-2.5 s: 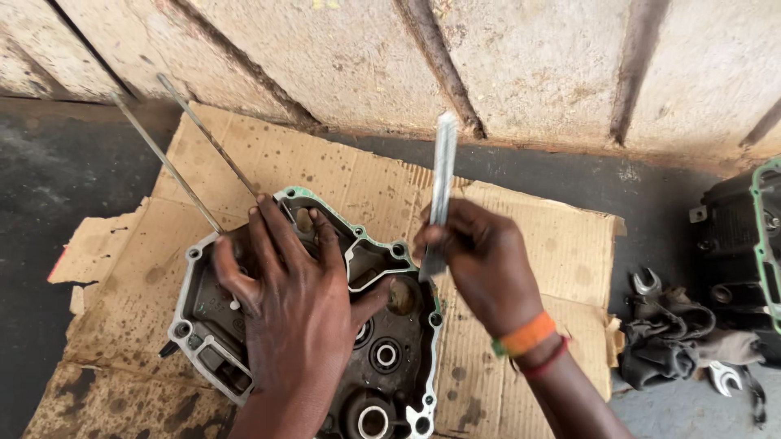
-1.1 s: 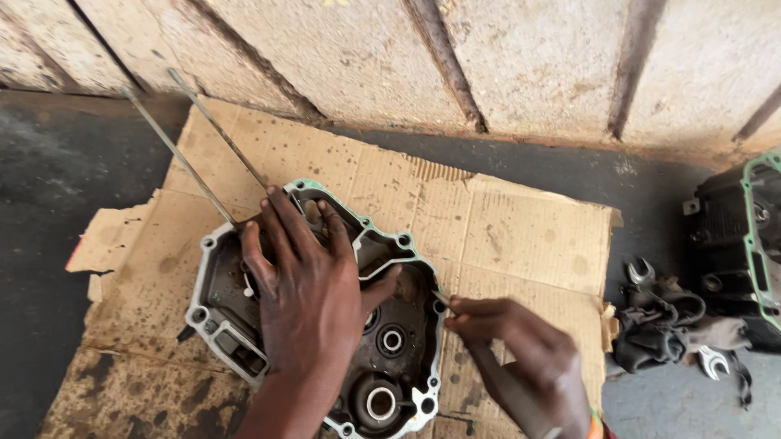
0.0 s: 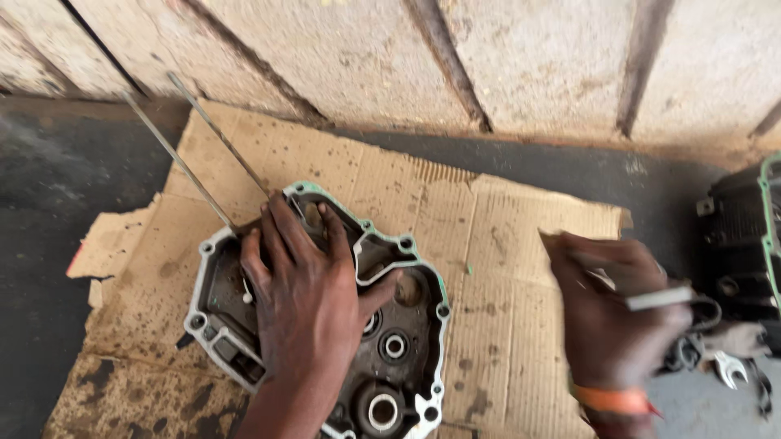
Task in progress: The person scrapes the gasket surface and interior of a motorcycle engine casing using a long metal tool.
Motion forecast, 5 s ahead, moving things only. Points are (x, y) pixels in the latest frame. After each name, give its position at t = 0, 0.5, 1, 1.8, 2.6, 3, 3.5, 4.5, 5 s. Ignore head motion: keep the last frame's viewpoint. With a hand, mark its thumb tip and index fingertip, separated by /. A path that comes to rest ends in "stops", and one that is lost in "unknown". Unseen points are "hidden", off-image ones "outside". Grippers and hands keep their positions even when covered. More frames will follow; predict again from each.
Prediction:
long flat metal scraper: (628, 300) (554, 227) (490, 216) (465, 205) (469, 206) (469, 208) (479, 220) (492, 224) (491, 231)
right hand: (555, 244)/(572, 242) (510, 244)/(510, 231) (447, 271)/(458, 239) (446, 259)/(444, 254) (442, 257)/(441, 249) (446, 257)/(444, 252) (445, 263)/(453, 261) (456, 271)/(460, 265) (451, 273)/(458, 267)

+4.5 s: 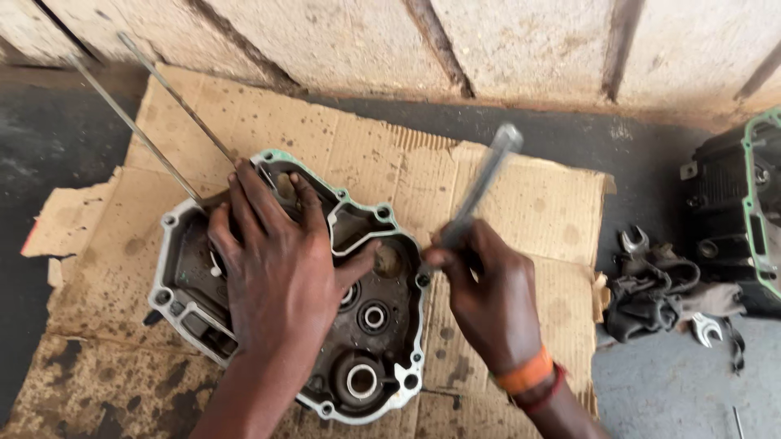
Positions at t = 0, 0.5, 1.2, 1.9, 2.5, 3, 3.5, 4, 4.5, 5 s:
long flat metal scraper: (472, 201) (472, 208) (477, 201) (481, 208) (470, 228) (465, 232) (483, 235) (469, 274) (491, 299) (495, 311)
right hand: (435, 249)/(439, 243) (431, 251)/(438, 246) (439, 249)/(447, 244) (432, 249)/(445, 248) (430, 271)/(433, 266) (426, 280)/(435, 272) (437, 289)/(442, 277) (437, 336)/(440, 320) (434, 356)/(443, 342) (439, 362)/(444, 352)

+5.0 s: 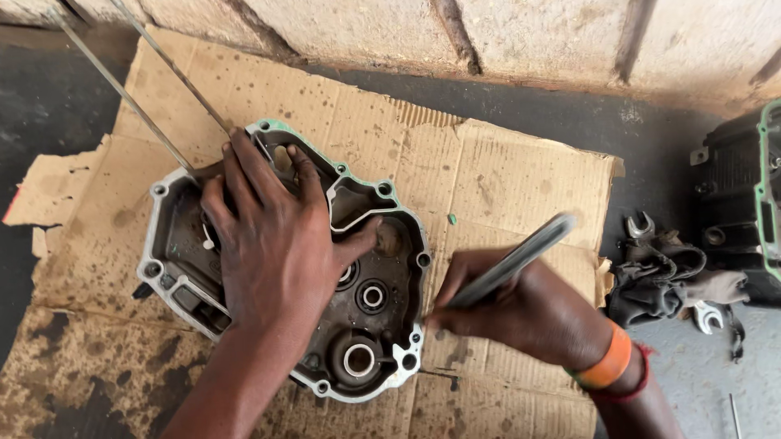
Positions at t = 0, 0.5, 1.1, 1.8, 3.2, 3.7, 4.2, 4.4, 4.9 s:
long flat metal scraper: (495, 277) (509, 288) (477, 208) (457, 161) (342, 100) (372, 110) (360, 106) (341, 96) (344, 99)
right hand: (438, 326)/(444, 317) (442, 332)/(448, 320) (432, 258)/(436, 243) (412, 196)/(411, 192) (337, 156)/(327, 150) (372, 162)/(348, 154) (354, 164)/(343, 152) (352, 155)/(338, 151) (352, 156)/(348, 151)

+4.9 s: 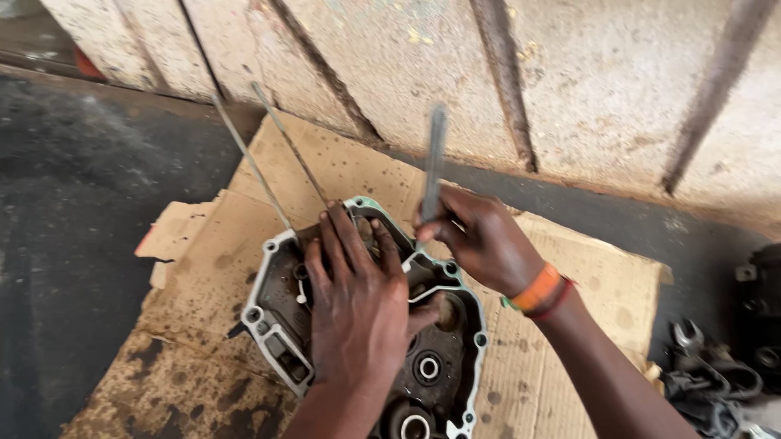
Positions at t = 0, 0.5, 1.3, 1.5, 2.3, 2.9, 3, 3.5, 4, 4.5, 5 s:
long flat metal scraper: (432, 179) (443, 185) (440, 192) (430, 183) (443, 186) (472, 206) (451, 200) (464, 215) (470, 192) (440, 195) (429, 202)
right hand: (430, 229)/(428, 224) (441, 235)/(430, 224) (442, 240)/(432, 233) (433, 236)/(427, 234) (437, 238)/(436, 236) (454, 249)/(446, 238) (447, 249)/(450, 242) (462, 257)/(451, 249) (449, 242)/(451, 239) (436, 238)/(429, 236) (441, 238)/(428, 231)

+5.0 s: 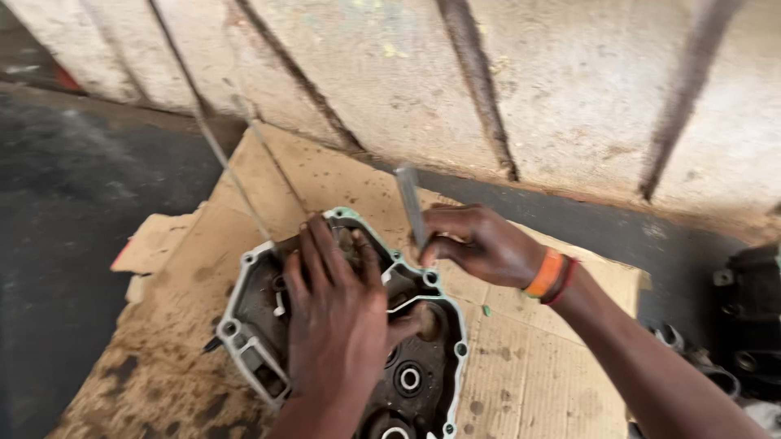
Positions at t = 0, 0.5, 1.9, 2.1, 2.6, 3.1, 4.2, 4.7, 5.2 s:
long flat metal scraper: (414, 216) (421, 225) (436, 210) (448, 216) (466, 211) (511, 217) (481, 242) (479, 234) (483, 232)
right hand: (426, 251)/(413, 244) (429, 260)/(419, 261) (426, 258)/(423, 255) (432, 265)/(429, 256) (437, 260)/(441, 255) (472, 257)/(470, 251) (442, 278)/(442, 275) (436, 272)/(435, 260) (444, 269)/(442, 264)

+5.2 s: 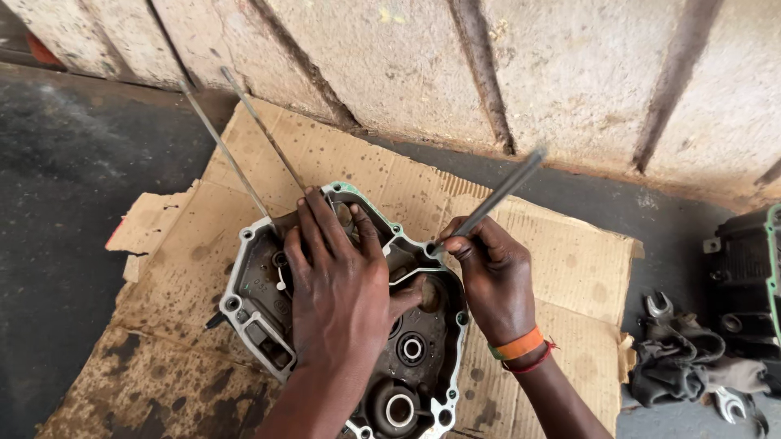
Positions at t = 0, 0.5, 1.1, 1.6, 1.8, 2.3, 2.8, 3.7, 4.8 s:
long flat metal scraper: (487, 204) (479, 197) (492, 206) (527, 202) (552, 261) (531, 252) (537, 259) (496, 257) (496, 260)
right hand: (447, 242)/(446, 237) (445, 239)/(445, 235) (451, 246)/(450, 242) (476, 242)/(476, 232) (486, 277)/(503, 259) (461, 259)/(478, 256) (463, 258)/(479, 253) (434, 263)/(450, 261) (435, 268)/(453, 262)

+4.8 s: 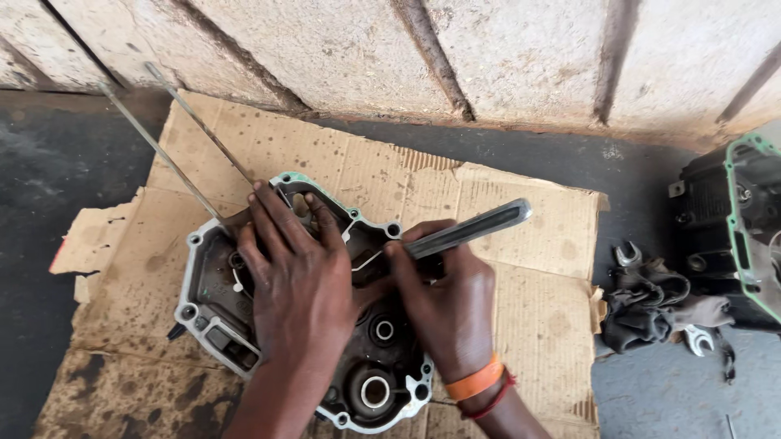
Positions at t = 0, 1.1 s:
long flat metal scraper: (455, 235) (490, 217)
right hand: (395, 252)/(413, 243) (448, 262)/(452, 254)

